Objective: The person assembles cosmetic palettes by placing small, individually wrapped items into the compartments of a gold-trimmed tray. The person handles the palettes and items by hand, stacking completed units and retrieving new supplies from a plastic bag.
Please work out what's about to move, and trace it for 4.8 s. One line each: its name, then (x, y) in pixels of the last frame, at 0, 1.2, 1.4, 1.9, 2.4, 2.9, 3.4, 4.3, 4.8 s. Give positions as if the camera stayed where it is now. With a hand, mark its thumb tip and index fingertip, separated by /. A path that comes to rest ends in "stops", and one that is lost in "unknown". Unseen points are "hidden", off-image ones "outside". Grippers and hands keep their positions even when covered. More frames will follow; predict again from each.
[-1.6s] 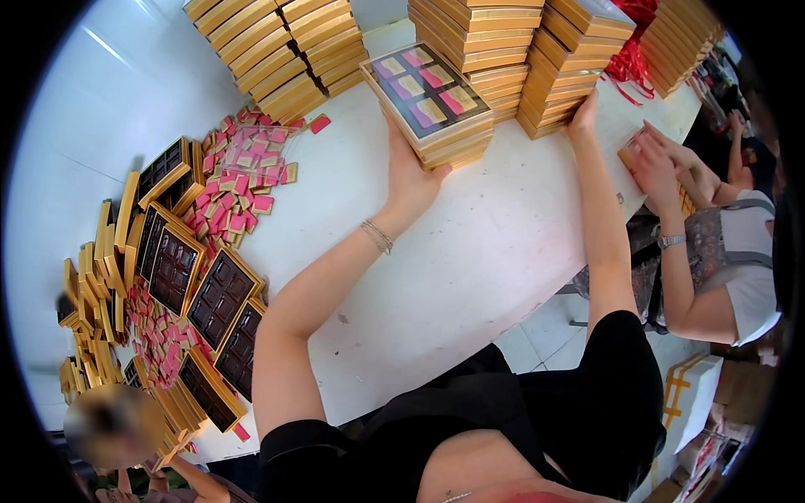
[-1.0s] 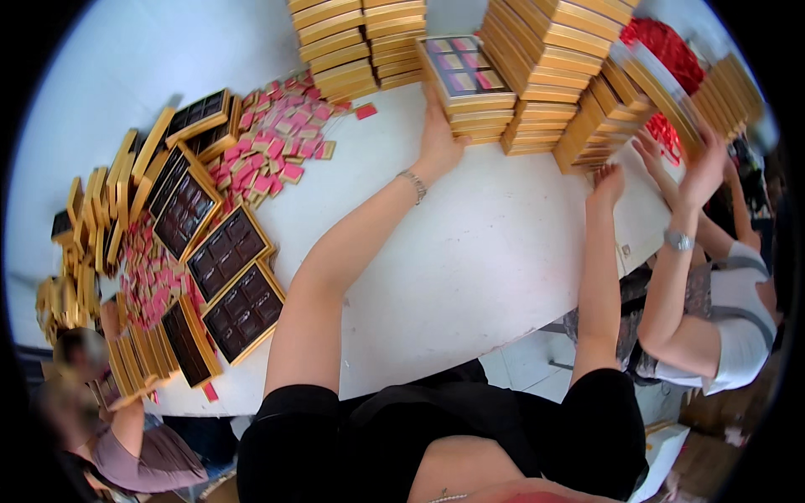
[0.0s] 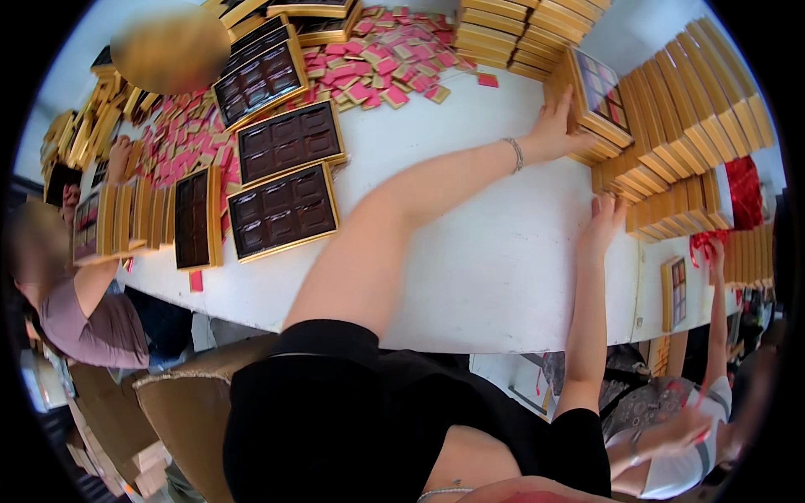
short stack of filled gold palettes: (591, 103) (583, 121) (583, 121) (583, 121) (583, 121) (583, 121) (596, 143) (626, 100) (626, 100)
tall stack of filled gold palettes: (679, 119) (679, 146) stops
stack of filled gold palettes: (123, 220) (123, 220) (131, 204) (114, 180) (575, 59) (624, 72) (636, 95) (652, 53) (654, 57)
left hand: (587, 143)/(561, 90) (105, 296)/(129, 282) (96, 257)/(126, 226) (50, 211)/(76, 174) outside (591, 2)/(606, 37) (580, 51)/(599, 75) (660, 56)/(625, 6) (646, 40)/(623, 7)
right hand: (607, 196)/(619, 193) (196, 82)/(199, 93) (123, 154)/(132, 171) (94, 129)/(92, 155) outside (690, 84)/(655, 67) (637, 143)/(619, 142) (690, 105)/(669, 83) (659, 65)/(671, 72)

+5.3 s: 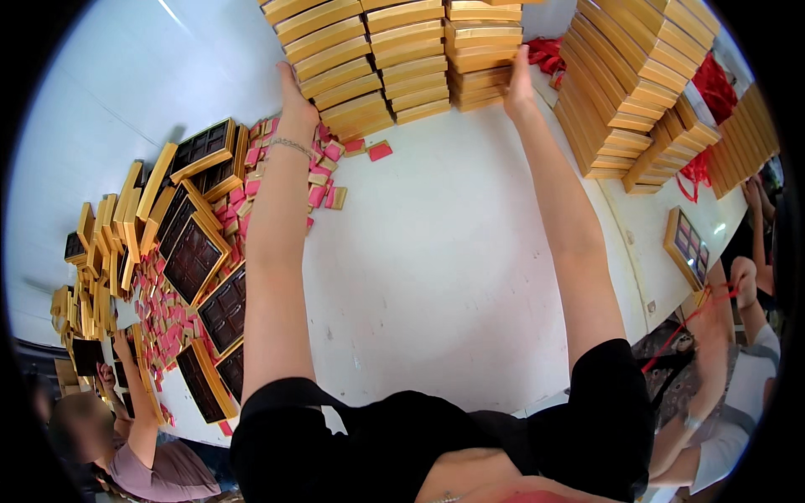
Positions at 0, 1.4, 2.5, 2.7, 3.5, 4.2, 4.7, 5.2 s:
gold-trimmed brown trays: (233, 373) (233, 373) (373, 342) (386, 365) (409, 356) stops
gold-trimmed brown trays: (205, 381) (205, 381) (304, 416) (314, 398) stops
gold-trimmed brown trays: (224, 308) (224, 308) (224, 308) (224, 308) (224, 308) (192, 239) (259, 267) (376, 256)
left hand: (283, 57)/(310, 53) (222, 154)/(204, 103) (315, 430)/(318, 405) (330, 402)/(314, 356) (246, 311)/(199, 256) (191, 239)/(178, 245) (262, 272)/(276, 270) (177, 290)/(166, 321)
right hand: (533, 46)/(511, 48) (454, 80)/(453, 29) (441, 339)/(363, 293) (438, 363)/(377, 300) (388, 155)/(376, 134) (210, 213)/(233, 194) (282, 227)/(305, 217) (359, 187)/(376, 154)

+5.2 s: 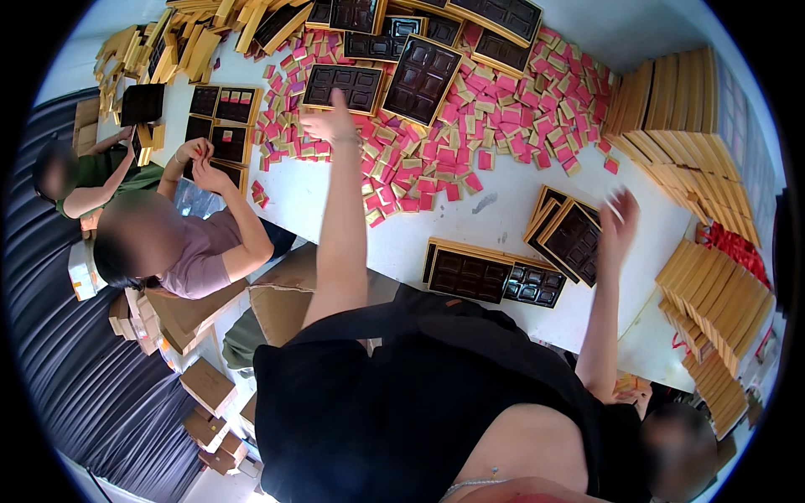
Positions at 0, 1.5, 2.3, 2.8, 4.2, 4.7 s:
gold-trimmed brown trays: (533, 284) (533, 284) (533, 284) (533, 284) (543, 334) (527, 321)
gold-trimmed brown trays: (467, 273) (467, 273) (467, 273) (467, 273) (467, 273) (453, 283)
gold-trimmed brown trays: (342, 88) (548, 199) (634, 225) (553, 207) (476, 258) (487, 270)
gold-trimmed brown tray: (421, 79) (570, 241) (656, 284) (608, 262) (534, 276) (534, 276)
left hand: (347, 91)/(311, 112) (568, 166)/(568, 150) (646, 206)/(639, 208) (583, 197)/(578, 176) (514, 247)/(506, 235) (472, 272)/(480, 254)
right hand: (596, 200)/(615, 185) (611, 222)/(604, 199) (670, 269)/(659, 259) (625, 255)/(641, 249) (554, 308)/(577, 306) (544, 316)/(548, 316)

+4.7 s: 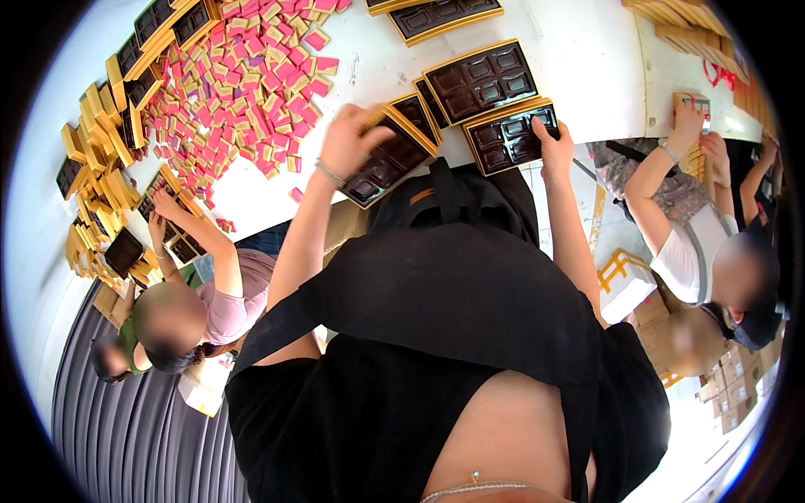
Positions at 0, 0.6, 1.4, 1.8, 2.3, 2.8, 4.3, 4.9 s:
gold-trimmed brown trays: (511, 137) (493, 133) stops
gold-trimmed brown trays: (387, 158) (400, 193) (402, 157) stops
gold-trimmed brown trays: (415, 119) (386, 136) (386, 136) (378, 137) (383, 121) (391, 100) (399, 90) hidden
gold-trimmed brown tray: (481, 82) (458, 83) (447, 90) (447, 90) (447, 90) (447, 90) (447, 90) hidden
gold-trimmed brown tray: outside outside outside (434, 76) (384, 115) (391, 95) (399, 88) hidden
gold-trimmed brown tray: (445, 18) (445, 18) (445, 18) (445, 18) (445, 18) (445, 18) outside (397, 87)
left hand: (391, 134)/(387, 112) (419, 187)/(409, 163) (375, 110)/(330, 83) (349, 133)/(311, 124) (349, 109)/(330, 94) (360, 121)/(315, 105) outside (368, 106)/(329, 89)
right hand: (533, 120)/(542, 118) (459, 56)/(463, 17) outside (471, 44)/(472, 20) (513, 121)/(529, 91) (539, 103)/(559, 101) outside (539, 52)/(555, 36)

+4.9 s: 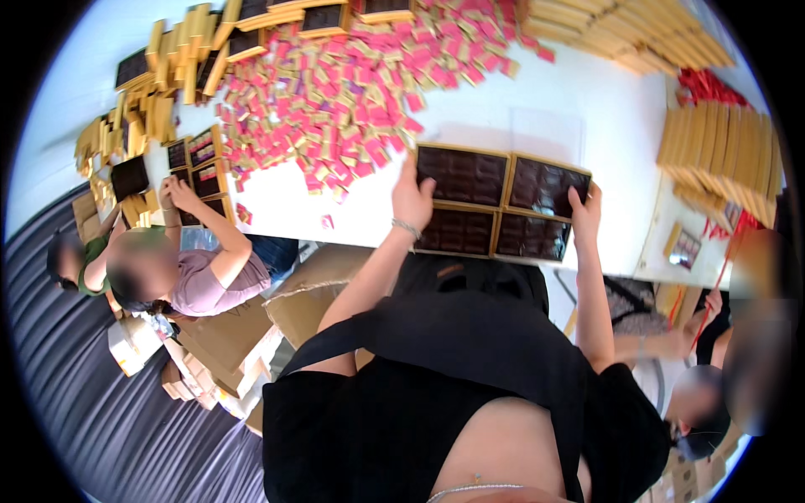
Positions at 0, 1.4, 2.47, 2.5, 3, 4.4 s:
gold-trimmed brown trays: (532, 236) (547, 258) (533, 242) stops
gold-trimmed brown trays: (455, 230) (447, 252) (453, 232) stops
left hand: (430, 178)/(405, 149) (419, 243)/(416, 223) (430, 179)/(404, 154) (428, 178)/(399, 154) (327, 22)/(315, 31) (348, 9)/(347, 6)
right hand: (576, 188)/(593, 177) (577, 257)/(582, 239) (585, 137)/(572, 133) (588, 139)/(575, 136) outside (367, 1)/outside

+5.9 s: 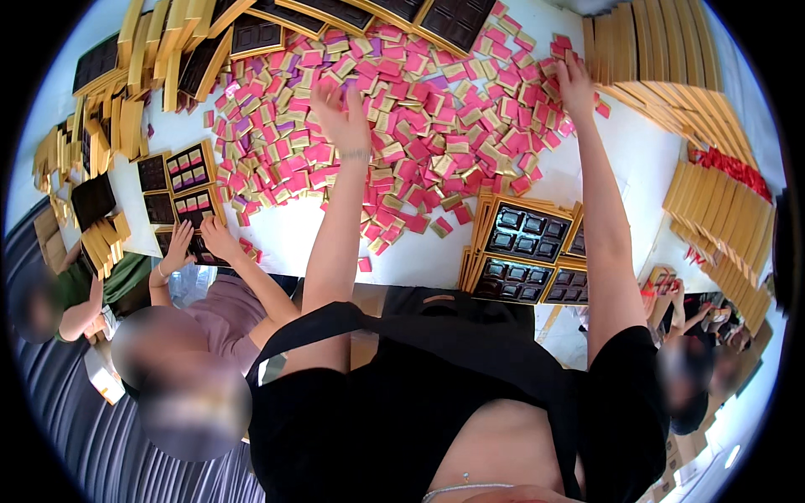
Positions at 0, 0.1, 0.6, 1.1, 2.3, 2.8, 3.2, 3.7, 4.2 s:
plastic bag of purple wrapped items: hidden hidden hidden hidden (435, 415) (435, 415) (435, 415) (428, 398) (428, 405)
left hand: (357, 89)/(320, 83) (357, 53)/(323, 50) (379, 240)/(332, 237) (337, 214)/(303, 214) (510, 427)/(506, 428) (454, 448)/(454, 446) (442, 410)/(441, 407) (440, 394)/(443, 393) (437, 403)/(439, 400)
right hand: (543, 58)/(551, 48) (512, 65)/(525, 49) (481, 158)/(489, 129) (555, 330)/(557, 319) (491, 495)/(498, 494) (429, 435)/(429, 431) (404, 432)/(403, 425) (390, 462)/(392, 455) (394, 466)/(397, 459)

